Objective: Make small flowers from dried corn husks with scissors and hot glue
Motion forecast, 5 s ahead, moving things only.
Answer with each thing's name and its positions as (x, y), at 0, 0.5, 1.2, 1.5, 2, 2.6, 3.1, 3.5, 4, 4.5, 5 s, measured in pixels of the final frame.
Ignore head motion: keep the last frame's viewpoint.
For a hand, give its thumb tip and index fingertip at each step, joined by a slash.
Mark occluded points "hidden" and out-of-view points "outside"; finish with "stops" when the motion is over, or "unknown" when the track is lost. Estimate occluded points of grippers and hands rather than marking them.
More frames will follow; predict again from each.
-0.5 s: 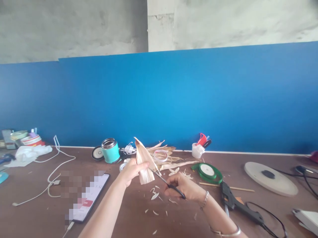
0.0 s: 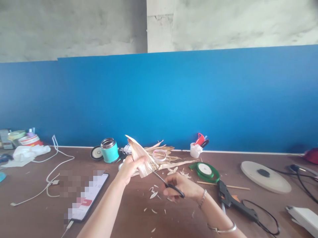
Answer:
black-handled scissors: (166, 184) (166, 182) (166, 181) (166, 181) (166, 181) (166, 181) (166, 180) (167, 179) (168, 178) stops
right hand: (164, 193)/(165, 193) (163, 192)/(164, 192) (162, 190)/(163, 190) (162, 189)/(163, 189) (162, 189)/(163, 189) (163, 188)/(163, 188) (164, 187)/(164, 187) (168, 186)/(165, 186) (170, 183)/(166, 184) (168, 183)/(165, 184) (168, 182)/(164, 182)

